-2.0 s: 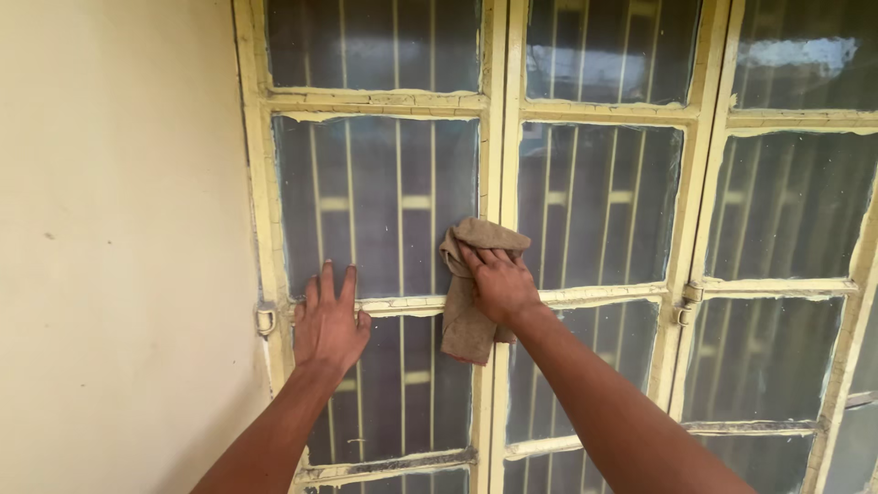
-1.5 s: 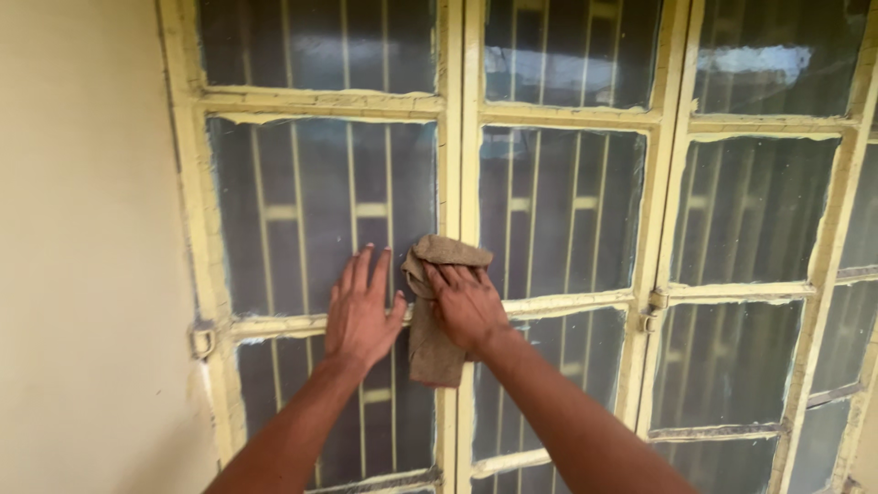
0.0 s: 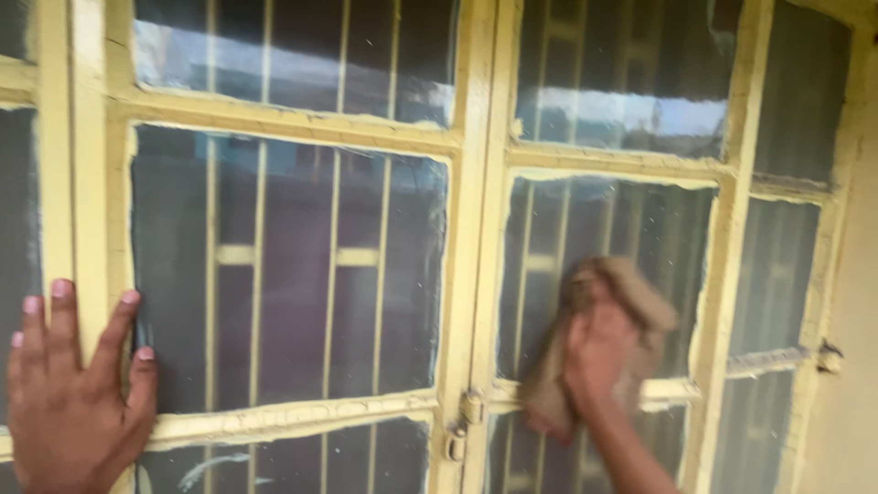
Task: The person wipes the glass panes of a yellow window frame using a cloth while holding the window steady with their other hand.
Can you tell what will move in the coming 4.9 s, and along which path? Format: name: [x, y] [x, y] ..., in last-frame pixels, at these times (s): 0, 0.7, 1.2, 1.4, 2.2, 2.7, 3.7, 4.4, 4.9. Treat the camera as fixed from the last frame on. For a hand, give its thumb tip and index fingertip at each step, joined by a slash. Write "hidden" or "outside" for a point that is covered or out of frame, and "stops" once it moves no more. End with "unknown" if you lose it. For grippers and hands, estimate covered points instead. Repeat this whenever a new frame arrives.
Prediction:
brown cloth: [598, 343] [635, 338] [589, 271] [634, 330] [557, 352] [614, 308] [593, 338] [591, 357] [656, 317]
right hand: [578, 306]/[600, 269] [621, 302]/[644, 264] [562, 255]/[565, 209] [606, 300]/[617, 255] [526, 346]/[519, 303] [591, 284]/[599, 235] [563, 312]/[574, 273] [566, 322]/[595, 278] [630, 289]/[650, 242]

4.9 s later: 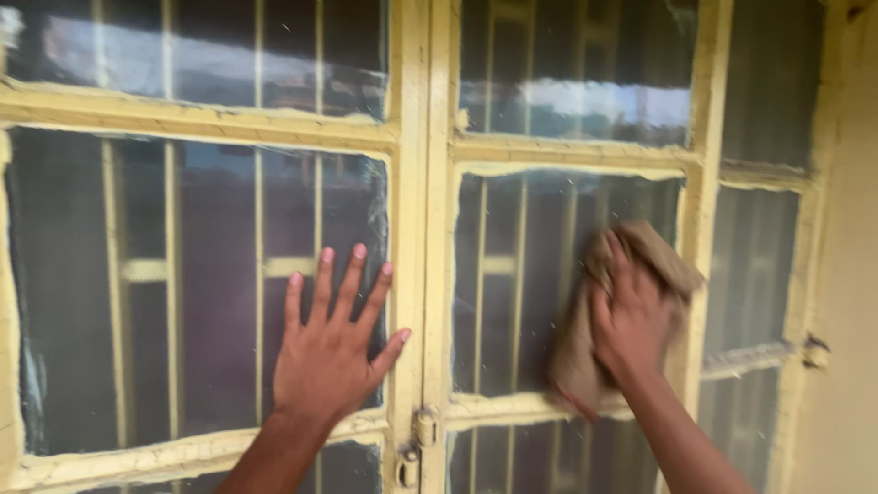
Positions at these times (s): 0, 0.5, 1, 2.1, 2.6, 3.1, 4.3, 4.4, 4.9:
brown cloth: [624, 316] [633, 343] [628, 345] [596, 354] [596, 350] [592, 355] [637, 324] [629, 280] [532, 348]
left hand: [404, 331]/[388, 263] [405, 333]/[386, 265] [400, 332]/[382, 264] [376, 327]/[366, 260] [377, 327]/[365, 258] [390, 331]/[381, 262] [401, 336]/[386, 266] stops
right hand: [597, 286]/[616, 235] [607, 316]/[622, 267] [607, 321]/[621, 272] [604, 317]/[636, 300] [604, 319]/[633, 300] [595, 320]/[628, 299] [621, 294]/[637, 249] [612, 252]/[634, 205] [498, 355]/[490, 308]

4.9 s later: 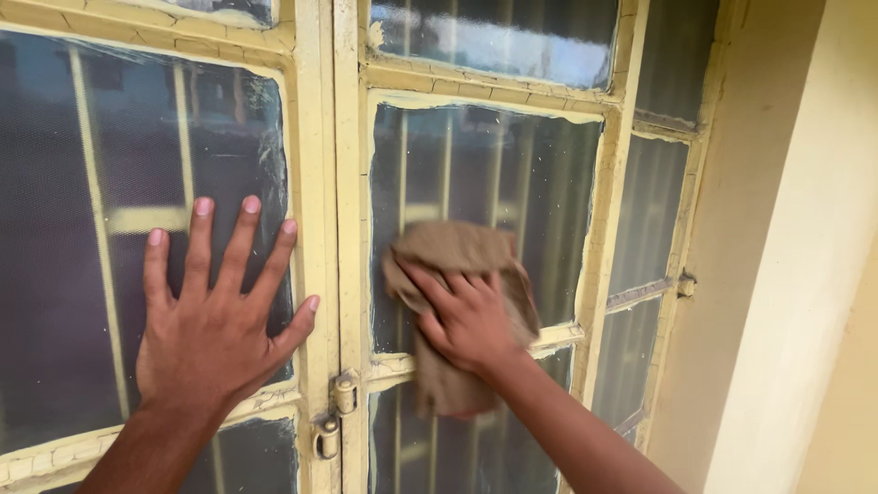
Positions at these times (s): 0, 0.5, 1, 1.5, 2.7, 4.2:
brown cloth: [460, 305] [502, 199] [494, 310] [436, 189] [526, 271] [517, 274]
right hand: [425, 314]/[415, 267] [479, 171]/[507, 130] [461, 306]/[458, 261] [403, 169]/[422, 115] [496, 244]/[501, 201] [482, 263]/[487, 224]

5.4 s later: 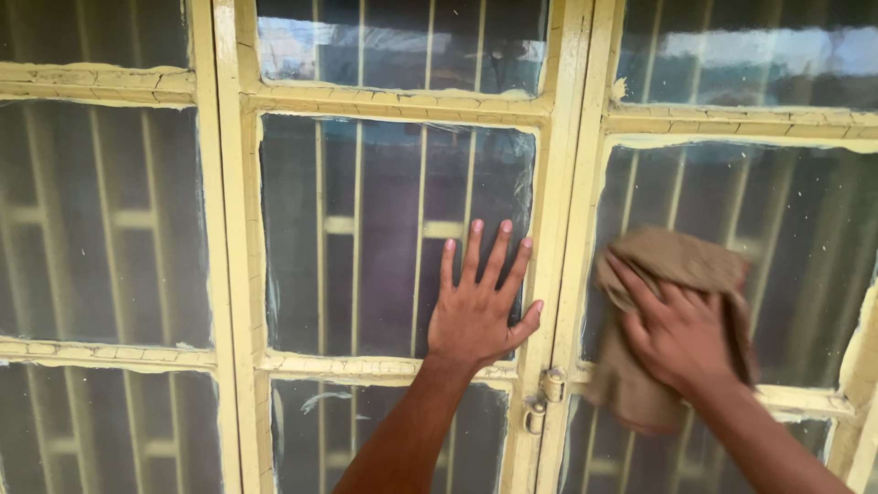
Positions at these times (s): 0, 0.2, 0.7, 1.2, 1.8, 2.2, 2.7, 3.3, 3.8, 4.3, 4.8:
brown cloth: [668, 318] [769, 307] [673, 324] [682, 241] [764, 249] [665, 347] [658, 252] [689, 228] [781, 325] [693, 343] [674, 248]
right hand: [631, 315]/[623, 265] [733, 279]/[740, 232] [636, 319]/[633, 273] [642, 222]/[662, 183] [733, 205]/[761, 157] [629, 341]/[621, 290] [638, 230]/[642, 175] [655, 206]/[672, 150] [755, 298]/[778, 256] [667, 344]/[655, 293] [654, 236]/[656, 216]

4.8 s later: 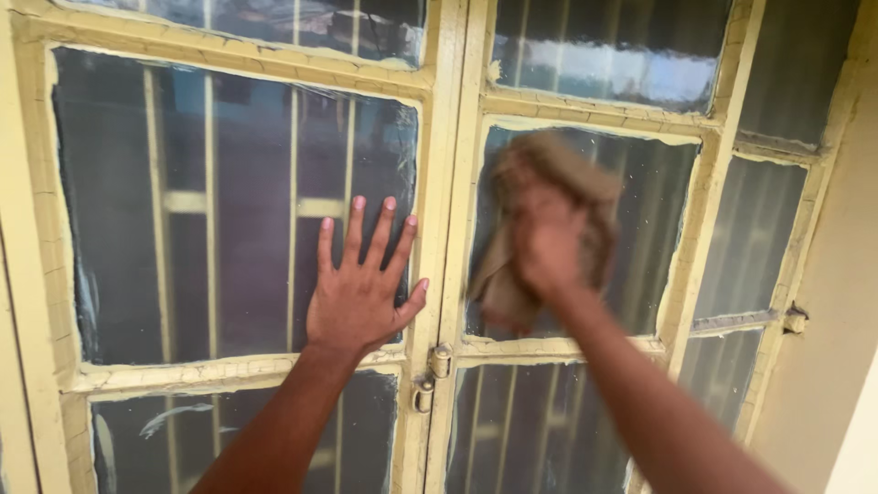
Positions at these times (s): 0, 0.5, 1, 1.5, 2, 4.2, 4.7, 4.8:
brown cloth: [545, 226] [637, 266] [547, 343] [558, 288] [597, 393] [543, 452] outside [596, 461]
right hand: [528, 216]/[530, 198] [614, 233]/[632, 196] [519, 345]/[511, 299] [533, 276]/[529, 229] [592, 367]/[621, 331] [523, 443]/[540, 410] [579, 478]/[596, 447] [582, 455]/[596, 416]

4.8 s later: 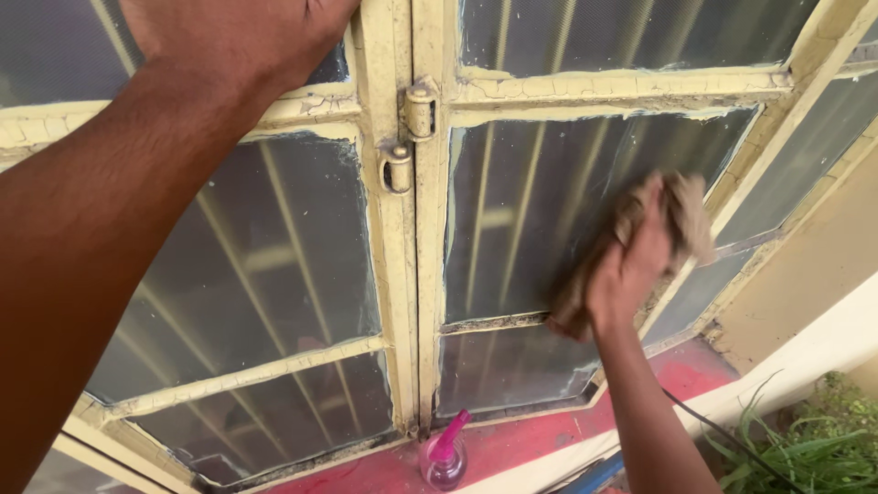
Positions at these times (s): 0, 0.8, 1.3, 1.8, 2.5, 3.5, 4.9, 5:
brown cloth: [634, 251] [661, 230] [495, 270] [548, 287] [328, 294] outside outside outside
left hand: outside/[291, 15] outside outside outside [274, 253]/[271, 219] outside outside outside
right hand: [617, 246]/[645, 199] [647, 221]/[679, 171] [476, 291]/[467, 237] [544, 294]/[556, 237] [298, 320]/[216, 168] outside outside outside

